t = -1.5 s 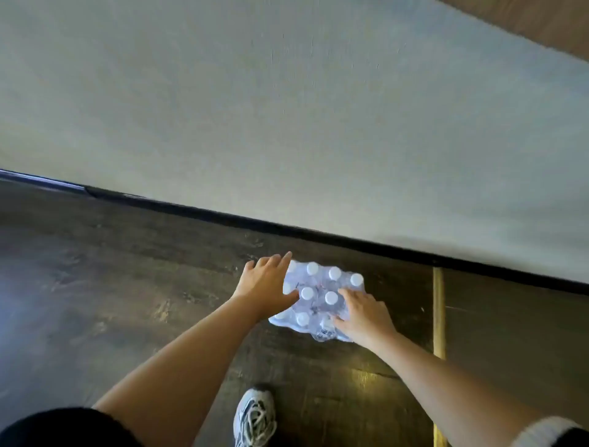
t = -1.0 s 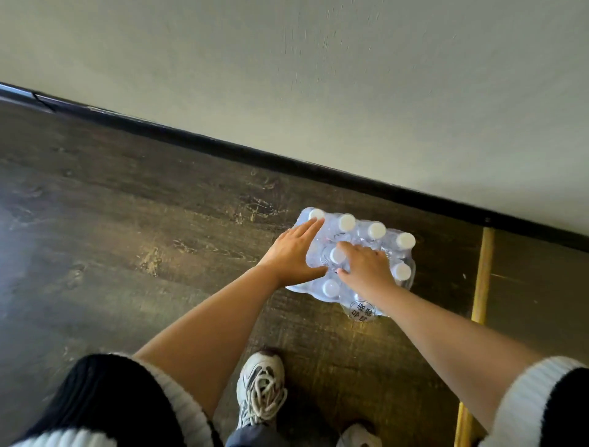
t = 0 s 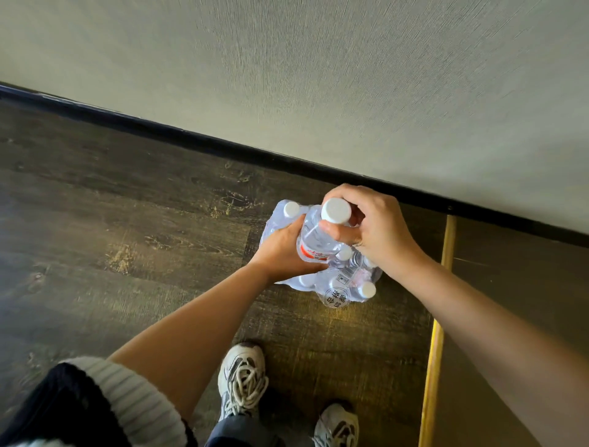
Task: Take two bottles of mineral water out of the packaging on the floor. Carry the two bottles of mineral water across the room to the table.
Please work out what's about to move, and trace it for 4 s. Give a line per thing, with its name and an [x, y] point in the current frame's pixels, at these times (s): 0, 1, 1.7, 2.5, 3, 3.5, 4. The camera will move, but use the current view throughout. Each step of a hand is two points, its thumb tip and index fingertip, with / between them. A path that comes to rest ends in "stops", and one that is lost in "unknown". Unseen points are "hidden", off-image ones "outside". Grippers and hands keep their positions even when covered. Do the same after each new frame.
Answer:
clear water bottle with white cap and red label: [319, 236] [315, 235] [287, 236] [270, 224] hidden hidden hidden
clear water bottle with white cap and red label: [341, 257] [354, 251] [400, 259] [369, 227] hidden hidden hidden
left hand: [335, 257]/[320, 219] [331, 259]/[317, 232] [308, 258]/[290, 221] [294, 258]/[274, 218] unknown
right hand: [317, 221]/[323, 210] [363, 259]/[370, 242] [419, 257]/[427, 240] [348, 256]/[364, 211] unknown

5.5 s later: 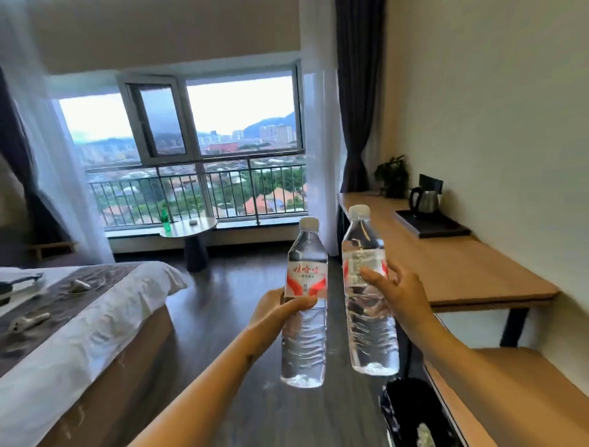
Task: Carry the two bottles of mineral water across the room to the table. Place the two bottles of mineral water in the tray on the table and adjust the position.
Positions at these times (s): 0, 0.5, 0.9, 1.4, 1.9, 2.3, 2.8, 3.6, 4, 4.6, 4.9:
clear water bottle with white cap and red label: [306, 304] [280, 205] [348, 189] [389, 180] [433, 195] [449, 206] [455, 212] [445, 200] stops
clear water bottle with white cap and red label: [368, 293] [310, 204] [367, 193] [402, 185] [439, 200] [457, 209] [461, 213] [452, 205] stops
left hand: [315, 299]/[314, 301] [284, 202]/[284, 207] [350, 188]/[353, 192] [390, 178]/[393, 183] [431, 197]/[435, 195] [445, 210]/[452, 206] [447, 215]/[459, 212] [454, 192]/[459, 192] stops
right hand: [359, 266]/[362, 266] [307, 195]/[311, 193] [366, 185]/[370, 186] [403, 180]/[406, 180] [437, 198]/[449, 198] [451, 211]/[466, 206] [454, 216]/[472, 210] [463, 194]/[468, 196] stops

